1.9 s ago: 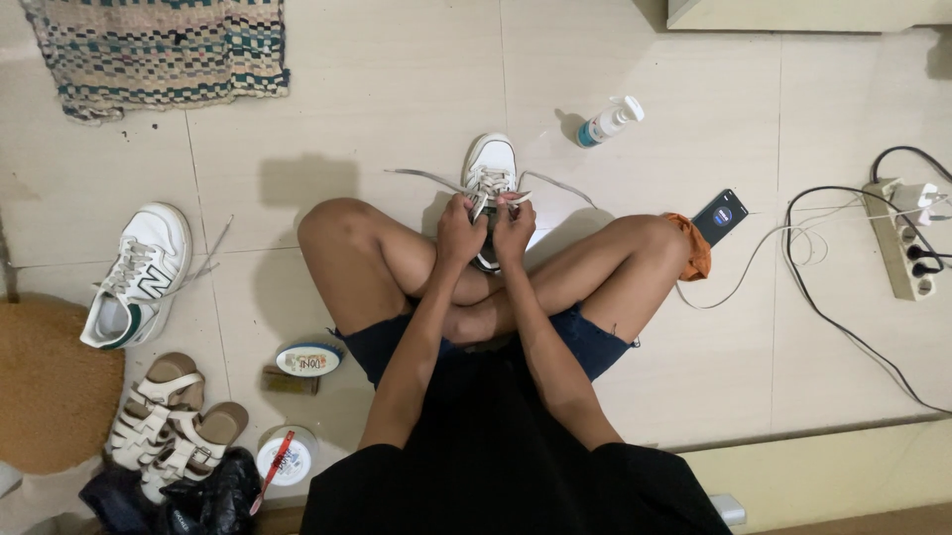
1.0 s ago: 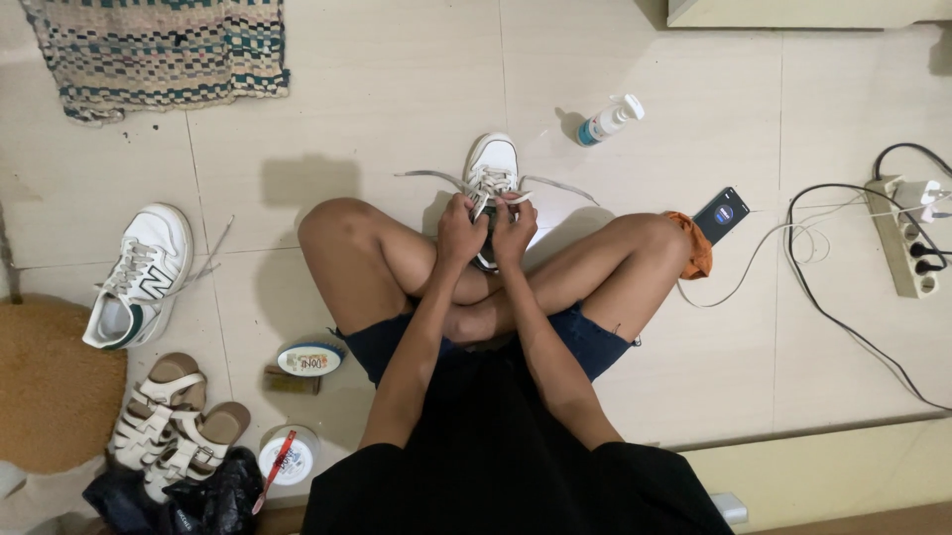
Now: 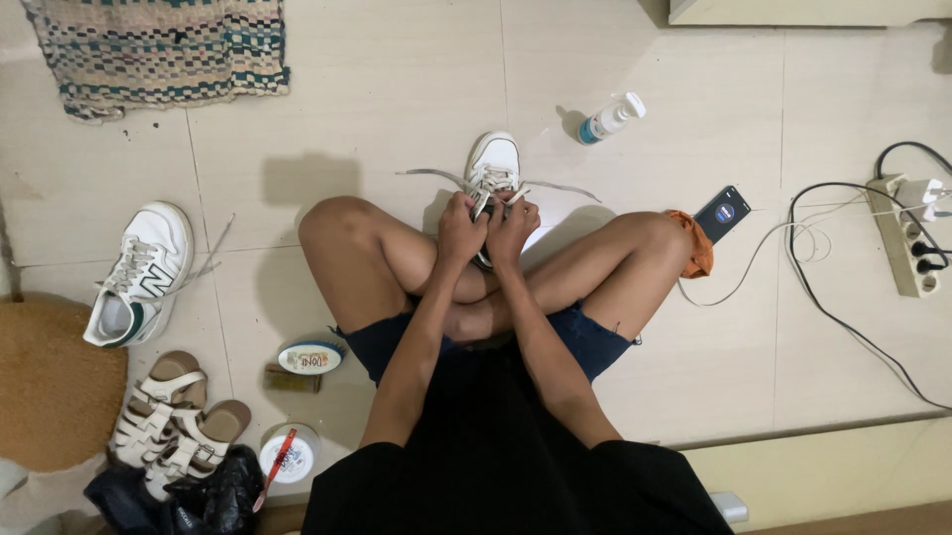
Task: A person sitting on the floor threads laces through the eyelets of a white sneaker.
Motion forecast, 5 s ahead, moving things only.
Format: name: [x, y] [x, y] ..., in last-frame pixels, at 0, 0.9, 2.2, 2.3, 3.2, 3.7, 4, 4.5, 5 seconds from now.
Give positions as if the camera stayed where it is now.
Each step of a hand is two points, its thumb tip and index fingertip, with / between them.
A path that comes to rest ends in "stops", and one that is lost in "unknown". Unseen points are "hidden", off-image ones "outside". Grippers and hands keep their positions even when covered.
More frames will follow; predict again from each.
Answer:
white sneaker with green trim: [492, 192] [492, 193] [494, 194] [493, 194] [465, 194] [486, 195] [490, 190] stops
white shoelace: [495, 192] [498, 194] [503, 194] [504, 194] [476, 194] [481, 192] [489, 194] stops
left hand: [484, 215]/[470, 206] [486, 215]/[472, 204] [490, 202]/[492, 190] [490, 201]/[492, 193] [468, 202]/[462, 205] [489, 207]/[489, 204] [492, 204]/[490, 203] stops
right hand: [496, 200]/[500, 199] [490, 198]/[502, 185] [510, 203]/[517, 197] [511, 213]/[521, 205] [472, 237]/[472, 226] [519, 217]/[509, 210] [495, 221]/[499, 205] [498, 209]/[503, 205] [502, 208]/[504, 205]

